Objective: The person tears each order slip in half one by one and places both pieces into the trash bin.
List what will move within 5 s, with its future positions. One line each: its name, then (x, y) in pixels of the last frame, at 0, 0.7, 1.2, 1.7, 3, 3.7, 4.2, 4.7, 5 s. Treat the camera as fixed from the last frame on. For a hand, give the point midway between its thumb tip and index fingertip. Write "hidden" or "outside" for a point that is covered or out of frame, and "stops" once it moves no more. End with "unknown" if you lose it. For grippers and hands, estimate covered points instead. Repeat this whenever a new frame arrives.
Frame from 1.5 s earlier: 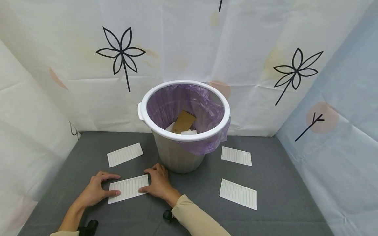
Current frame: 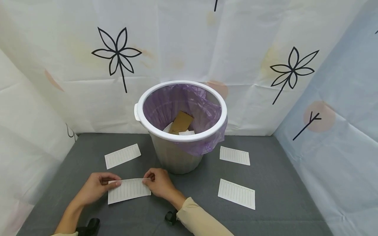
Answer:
white lined order slip: (129, 190) (148, 180) (166, 179) (180, 171) (190, 153) (193, 151) (193, 151) (192, 154) (190, 153)
left hand: (119, 184) (135, 172) (152, 170) (164, 162) (186, 143) (191, 142) (192, 141) (191, 141) (190, 139)
right hand: (141, 182) (163, 171) (183, 171) (200, 162) (206, 143) (197, 141) stops

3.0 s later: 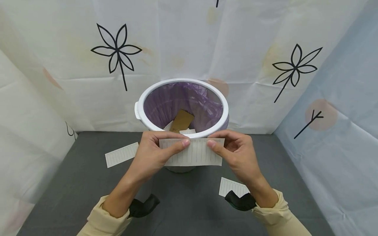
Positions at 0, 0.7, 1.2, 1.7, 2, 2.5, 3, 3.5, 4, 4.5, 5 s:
white lined order slip: (192, 152) (195, 151) (195, 151) (194, 154) (192, 153) (185, 148) (176, 139) (168, 124) (166, 98) (166, 77) (169, 75)
torn half of lined slip: hidden hidden hidden hidden hidden hidden (216, 135) (223, 123) (219, 98) (207, 77) (200, 78)
left hand: (188, 143) (193, 141) (194, 140) (193, 140) (191, 138) (187, 132) (177, 123) (167, 106) (167, 77) (170, 58) (173, 57)
right hand: (208, 143) (199, 140) (198, 140) (197, 143) (197, 141) (205, 136) (218, 129) (224, 110) (217, 79) (203, 56) (193, 59)

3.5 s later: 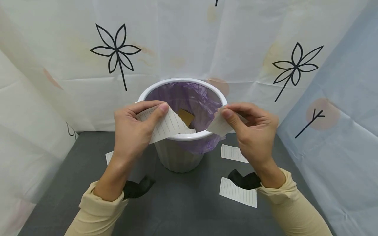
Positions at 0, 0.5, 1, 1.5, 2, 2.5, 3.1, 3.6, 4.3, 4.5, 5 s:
white lined order slip: (167, 125) (164, 98) (165, 77) (168, 75) (170, 80) (172, 81) hidden hidden hidden hidden hidden
torn half of lined slip: (222, 123) (218, 98) (206, 77) (199, 78) (195, 84) hidden hidden hidden hidden hidden hidden
left hand: (166, 106) (166, 77) (169, 58) (172, 57) (176, 65) (176, 66) (180, 71) (191, 94) (224, 145) (231, 156) (237, 170)
right hand: (223, 110) (216, 79) (202, 55) (192, 59) (187, 67) (188, 67) (198, 71) (217, 90) (236, 131) (239, 140) (246, 158)

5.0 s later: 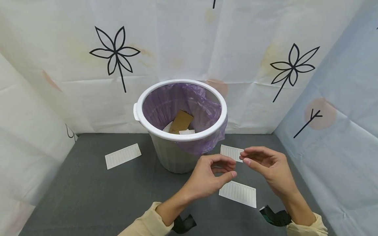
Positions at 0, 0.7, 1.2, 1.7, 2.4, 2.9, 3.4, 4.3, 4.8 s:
white lined order slip: (238, 193) (238, 193) (238, 193) (238, 190) (239, 192) (240, 190) (241, 183) (237, 176) (229, 168)
left hand: (236, 170) (236, 181) (233, 180) (231, 183) (231, 186) (233, 183) (234, 176) (232, 172) (220, 165)
right hand: (245, 158) (251, 176) (248, 183) (243, 189) (242, 192) (244, 186) (247, 177) (250, 172) (241, 165)

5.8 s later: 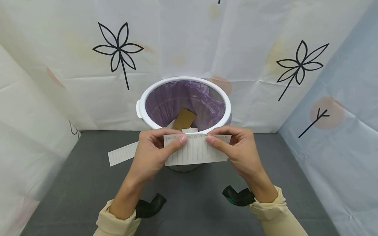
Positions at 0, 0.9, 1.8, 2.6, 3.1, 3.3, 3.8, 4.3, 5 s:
white lined order slip: (197, 149) (191, 144) (191, 145) (191, 146) (183, 139) (178, 136) (165, 127) (164, 99) (168, 74)
torn half of lined slip: hidden hidden hidden hidden hidden (207, 134) (214, 125) (219, 98) (205, 74)
left hand: (185, 140) (188, 135) (189, 133) (189, 131) (180, 121) (175, 117) (168, 108) (167, 77) (174, 54)
right hand: (207, 140) (195, 134) (193, 135) (195, 134) (201, 128) (206, 124) (213, 114) (217, 80) (199, 56)

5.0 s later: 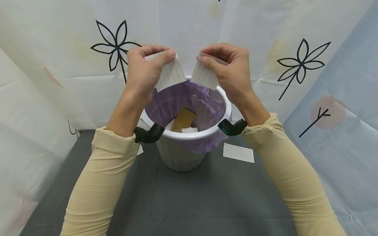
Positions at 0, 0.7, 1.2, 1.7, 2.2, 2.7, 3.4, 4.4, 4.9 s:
torn half of lined slip: (206, 73) (194, 79) hidden hidden hidden hidden hidden hidden hidden
left hand: (174, 52) (177, 60) (177, 62) (175, 70) (175, 91) (174, 113) (174, 153) (141, 164) (113, 154)
right hand: (199, 55) (192, 62) (193, 63) (198, 74) (204, 93) (207, 117) (193, 161) (178, 191) (163, 194)

